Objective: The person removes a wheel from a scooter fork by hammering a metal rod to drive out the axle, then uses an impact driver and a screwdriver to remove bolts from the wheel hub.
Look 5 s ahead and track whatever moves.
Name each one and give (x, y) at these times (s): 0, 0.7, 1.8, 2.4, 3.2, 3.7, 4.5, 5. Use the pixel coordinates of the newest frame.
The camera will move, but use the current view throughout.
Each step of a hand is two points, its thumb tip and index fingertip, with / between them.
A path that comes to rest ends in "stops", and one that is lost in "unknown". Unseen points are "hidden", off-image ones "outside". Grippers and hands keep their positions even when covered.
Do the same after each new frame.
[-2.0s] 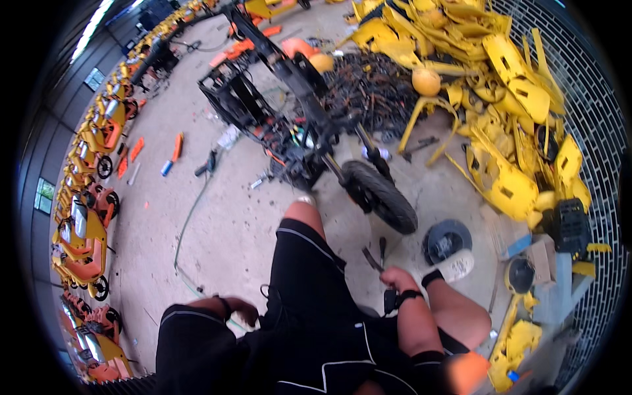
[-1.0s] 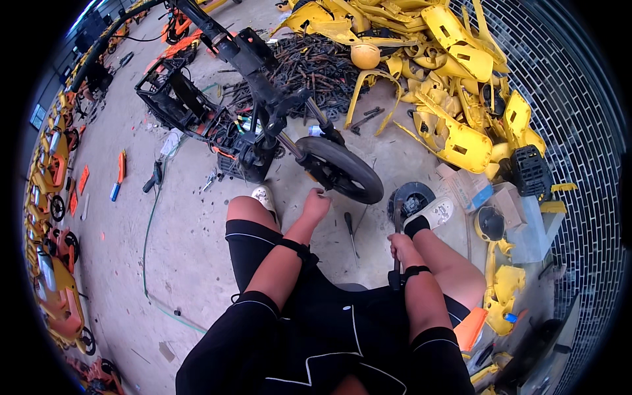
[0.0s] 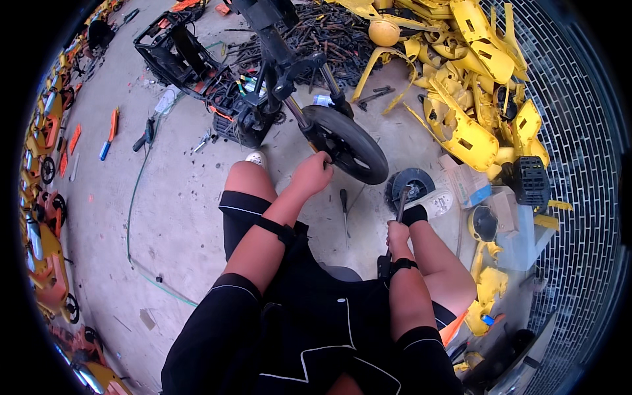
hammer with dark handle: (400, 215) (568, 178) (505, 139) (401, 229) (573, 183) (403, 229) (377, 224) (405, 197)
left hand: (329, 168)/(328, 162) (342, 195)/(346, 188) (342, 196)/(345, 188) (333, 190)/(336, 183) (337, 196)/(339, 190) (340, 195)/(342, 189) (338, 198)/(342, 192) (344, 201)/(346, 196)
right hand: (389, 225)/(388, 231) (548, 141)/(531, 162) (489, 133)/(487, 135) (394, 224)/(392, 224) (541, 142)/(538, 123) (391, 228)/(392, 226) (394, 199)/(391, 198) (392, 201)/(391, 198)

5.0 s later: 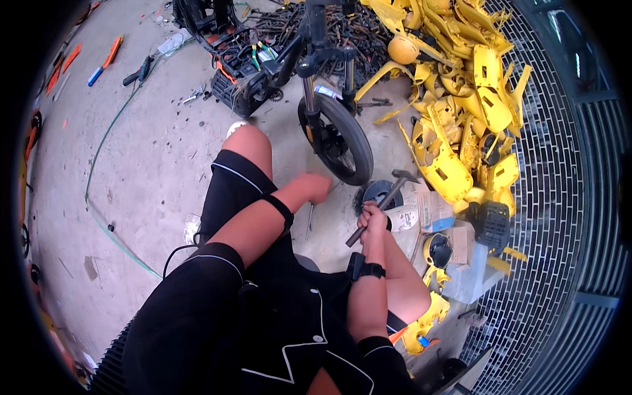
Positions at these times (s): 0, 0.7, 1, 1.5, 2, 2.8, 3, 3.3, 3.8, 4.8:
hammer with dark handle: (381, 205) (355, 225) (362, 215) (584, 219) (359, 231) (353, 216) (351, 219) (341, 230) (338, 224) (350, 211)
left hand: (321, 192)/(324, 188) (318, 186)/(322, 181) (324, 192)/(328, 185) (319, 193)/(321, 190) (318, 195)/(320, 190) (311, 195)/(314, 190) (307, 199)/(312, 194) (308, 204)/(312, 199) stops
right hand: (368, 205)/(367, 202) (344, 217)/(343, 218) (352, 221)/(353, 222) (572, 202)/(570, 179) (352, 224)/(353, 226) (341, 214)/(341, 215) (341, 218)/(340, 224) (341, 223)/(338, 227) (339, 220)/(337, 223) (351, 208)/(348, 209)

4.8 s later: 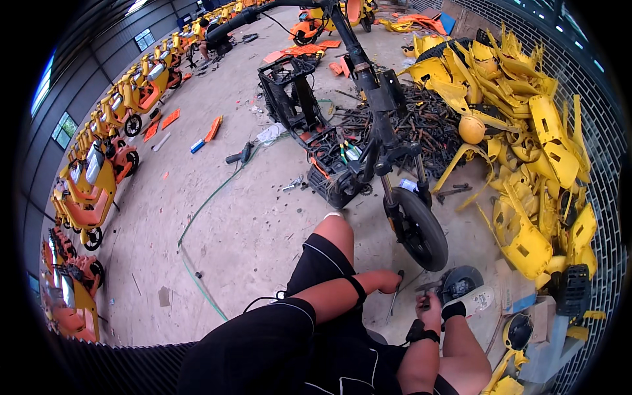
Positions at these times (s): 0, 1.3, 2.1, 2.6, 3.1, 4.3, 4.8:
hammer with dark handle: (428, 295) (491, 286) (441, 285) (440, 277) (426, 289) (412, 284) (412, 284)
left hand: (389, 289)/(395, 286) (411, 291)/(423, 271) (405, 299)/(404, 293) (408, 291)/(408, 284) (396, 297)/(396, 293) (389, 288)/(387, 284) (390, 288)/(388, 284)
right hand: (429, 292)/(426, 294) (481, 268)/(472, 275) (439, 275)/(437, 278) (436, 270)/(434, 273) (433, 278)/(429, 282) (414, 276)/(410, 276) (415, 275)/(411, 276)

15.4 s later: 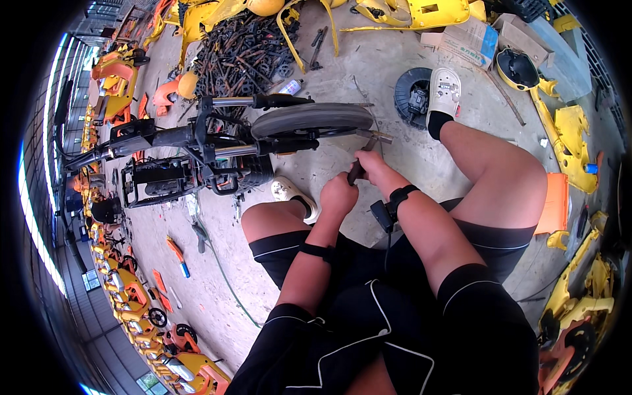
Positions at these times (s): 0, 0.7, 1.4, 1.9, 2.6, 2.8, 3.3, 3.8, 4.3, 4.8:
hammer with dark handle: (363, 157) (364, 156) (363, 157) (363, 156) (364, 156) (363, 156) (365, 156) (367, 153) (366, 136) (369, 112)
left hand: (352, 186)/(348, 184) (351, 186)/(348, 184) (351, 186)/(348, 184) (352, 186)/(349, 184) (352, 186)/(349, 184) (352, 186)/(349, 184) (353, 185)/(350, 183) (353, 185)/(351, 179) (358, 178)/(350, 167) (363, 174)/(356, 162)
right hand: (354, 154)/(353, 157) (354, 153)/(352, 157) (355, 153)/(352, 157) (355, 154)/(354, 157) (354, 154)/(354, 157) (354, 154)/(354, 157) (355, 153)/(355, 157) (357, 150)/(357, 154) (357, 136)/(360, 139) (348, 121)/(357, 112)

